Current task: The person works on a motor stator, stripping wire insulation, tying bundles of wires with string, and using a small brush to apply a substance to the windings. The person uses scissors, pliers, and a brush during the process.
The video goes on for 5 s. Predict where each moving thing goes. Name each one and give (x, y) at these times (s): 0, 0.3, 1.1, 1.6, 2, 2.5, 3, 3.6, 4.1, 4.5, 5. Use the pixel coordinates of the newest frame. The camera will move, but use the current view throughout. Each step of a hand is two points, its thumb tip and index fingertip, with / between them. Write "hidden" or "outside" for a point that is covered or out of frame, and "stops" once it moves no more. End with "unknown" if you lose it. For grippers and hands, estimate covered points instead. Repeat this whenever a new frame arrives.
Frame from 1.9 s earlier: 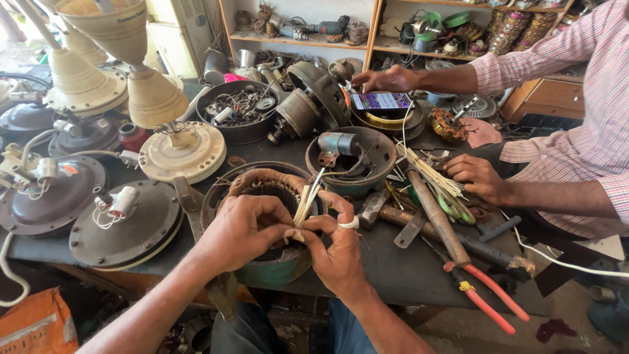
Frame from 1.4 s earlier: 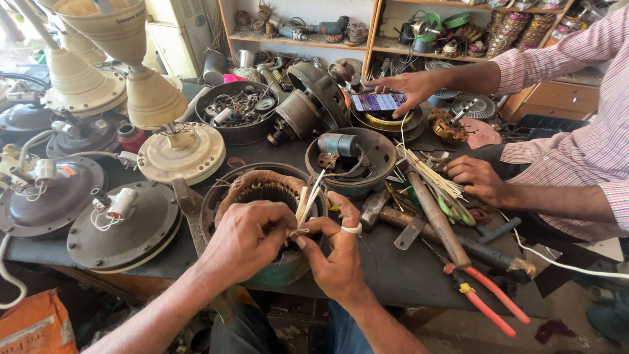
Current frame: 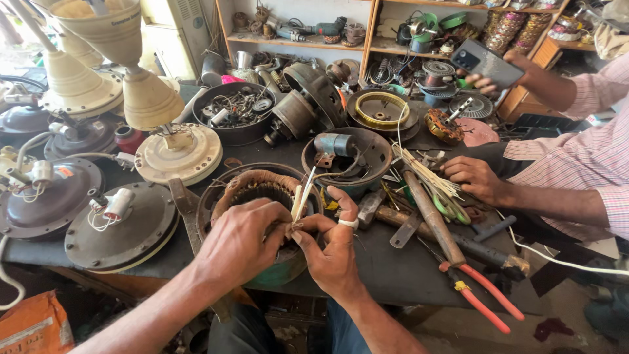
green-handled scissors: (442, 200) (442, 200) (442, 200) (442, 200) (442, 200) (442, 200) (442, 200) (440, 202) (394, 294) (300, 314) (290, 290)
left hand: (283, 228)/(285, 219) (284, 234)/(288, 227) (263, 227)/(282, 225) (280, 231)/(283, 228) (270, 215)/(274, 214) (269, 211)/(274, 209) (267, 244)/(272, 240) (278, 239)/(281, 226) (277, 236)/(274, 229) (277, 237)/(275, 228) (277, 243)/(274, 231)
right hand: (295, 232)/(329, 191) (293, 233)/(329, 191) (295, 228)/(302, 213) (285, 235)/(293, 227) (310, 252)/(312, 255) (307, 260)/(309, 260) (308, 249)/(309, 240) (439, 200)/(443, 188) (357, 331)/(340, 314) (310, 339)/(303, 329) (293, 331)/(289, 321)

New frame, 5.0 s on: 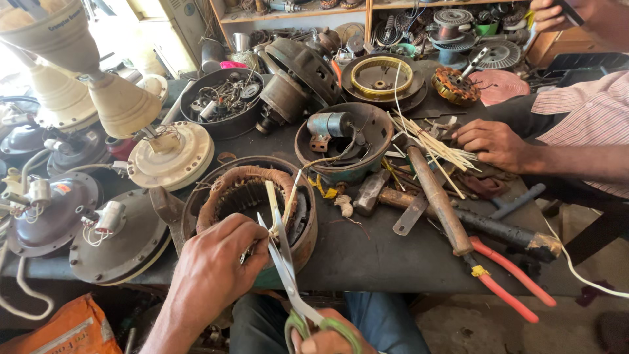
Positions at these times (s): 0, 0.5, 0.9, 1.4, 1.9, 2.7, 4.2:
green-handled scissors: (293, 293) (290, 302) (291, 291) (288, 303) (458, 152) (450, 177) (450, 177)
left hand: (265, 252)/(260, 239) (268, 254)/(261, 239) (268, 253)/(263, 240) (261, 237)/(261, 225) (181, 160)/(180, 140) (275, 243)/(265, 230) (282, 242)/(288, 201)
right hand: (303, 332)/(299, 321) (296, 339)/(294, 323) (299, 331)/(298, 317) outside/(293, 333) (451, 186)/(476, 175) (258, 227)/(270, 223) (316, 219)/(313, 199)

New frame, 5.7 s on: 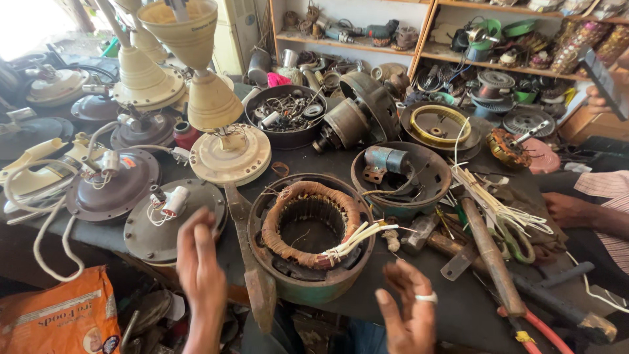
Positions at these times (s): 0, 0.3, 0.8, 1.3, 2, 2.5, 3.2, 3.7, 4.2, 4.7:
small yellow screwdriver: hidden hidden hidden hidden hidden hidden hidden (391, 248) (297, 269) (311, 266)
left hand: (198, 229)/(206, 213) (206, 189)/(233, 181) (223, 189)/(241, 192) (222, 253)/(235, 246) (255, 326)/(223, 316) unknown
right hand: (380, 291)/(399, 263) (356, 260)/(376, 233) (362, 242)/(371, 216) (375, 209)/(367, 189) (446, 297)/(443, 286) (460, 248)/(460, 240) (445, 205)/(460, 198) (377, 259)/(392, 212) (299, 282)/(277, 259) (307, 279)/(300, 257)

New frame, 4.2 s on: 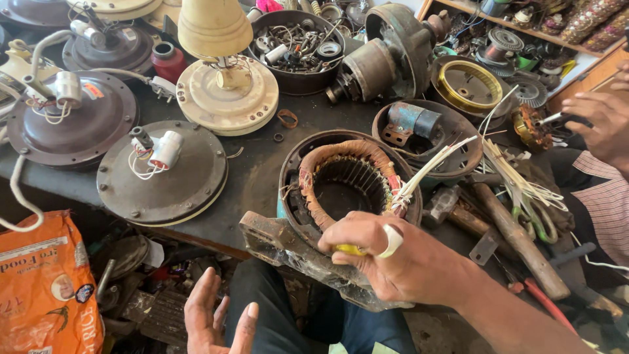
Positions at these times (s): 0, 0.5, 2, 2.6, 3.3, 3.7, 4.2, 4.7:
small yellow screwdriver: (349, 249) (364, 245) (350, 274) (342, 240) (372, 219) (398, 246) (335, 266) (446, 222)
left hand: (251, 306)/(203, 275) (243, 301)/(196, 272) (325, 278)/(294, 196) (323, 280)/(291, 195) (325, 277)/(271, 204) (331, 278)/(273, 200) (321, 271)/(272, 201) (329, 279)/(272, 201)
right hand: (343, 261)/(333, 238) (352, 257)/(359, 236) (349, 272)/(336, 259) (329, 245)/(317, 225) (352, 236)/(341, 200) (382, 261)/(400, 240) (347, 277)/(334, 259) (427, 237)/(428, 205)

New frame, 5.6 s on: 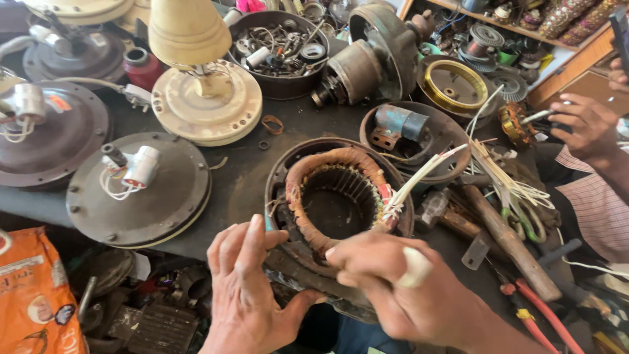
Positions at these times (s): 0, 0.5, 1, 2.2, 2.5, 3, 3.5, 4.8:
motor stator in green metal housing: (338, 206) (342, 204) (344, 215) (347, 225) (343, 224) (348, 232) (342, 225) (343, 223)
small yellow screwdriver: hidden hidden (365, 279) (337, 292) (369, 278) (296, 231) (273, 215) hidden
left hand: (316, 294)/(252, 219) (316, 292)/(249, 225) (318, 295)/(253, 223) (312, 297)/(246, 235) (316, 297)/(242, 235) (316, 299)/(239, 236) (315, 296)/(236, 237) (318, 294)/(234, 232)
right hand: (348, 278)/(357, 264) (314, 284)/(308, 275) (397, 296)/(402, 301) (346, 339)/(347, 314) (389, 308)/(385, 291) (309, 247)/(261, 207) (308, 254)/(280, 242) (284, 222)/(273, 208)

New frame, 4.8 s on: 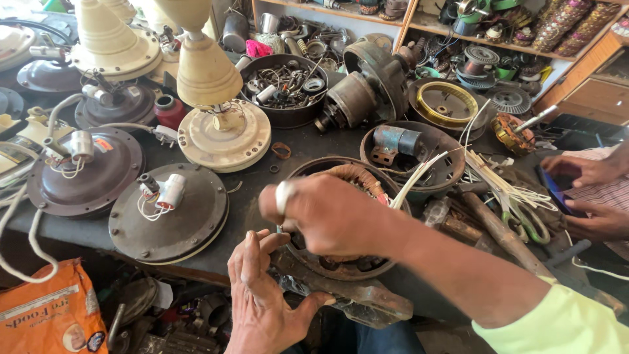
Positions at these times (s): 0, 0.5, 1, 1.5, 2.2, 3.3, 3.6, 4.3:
motor stator in green metal housing: (342, 224) (335, 225) (342, 220) (341, 217) (347, 210) stops
small yellow screwdriver: hidden (294, 189) (305, 180) (324, 180) (473, 276) (448, 271) (449, 264) (401, 278)
left hand: (326, 293)/(248, 235) (327, 294)/(250, 236) (328, 294)/(254, 235) (324, 287)/(245, 226) (282, 234)/(278, 220) (121, 344)/(98, 338) (122, 304)/(96, 303) (277, 266)/(263, 241)
right hand: (290, 224)/(280, 212) (289, 210)/(285, 198) (292, 189)/(300, 177) (308, 195)/(317, 184) (475, 281)/(492, 271) (439, 257)/(461, 254) (444, 263)/(468, 260) (409, 291)/(427, 274)

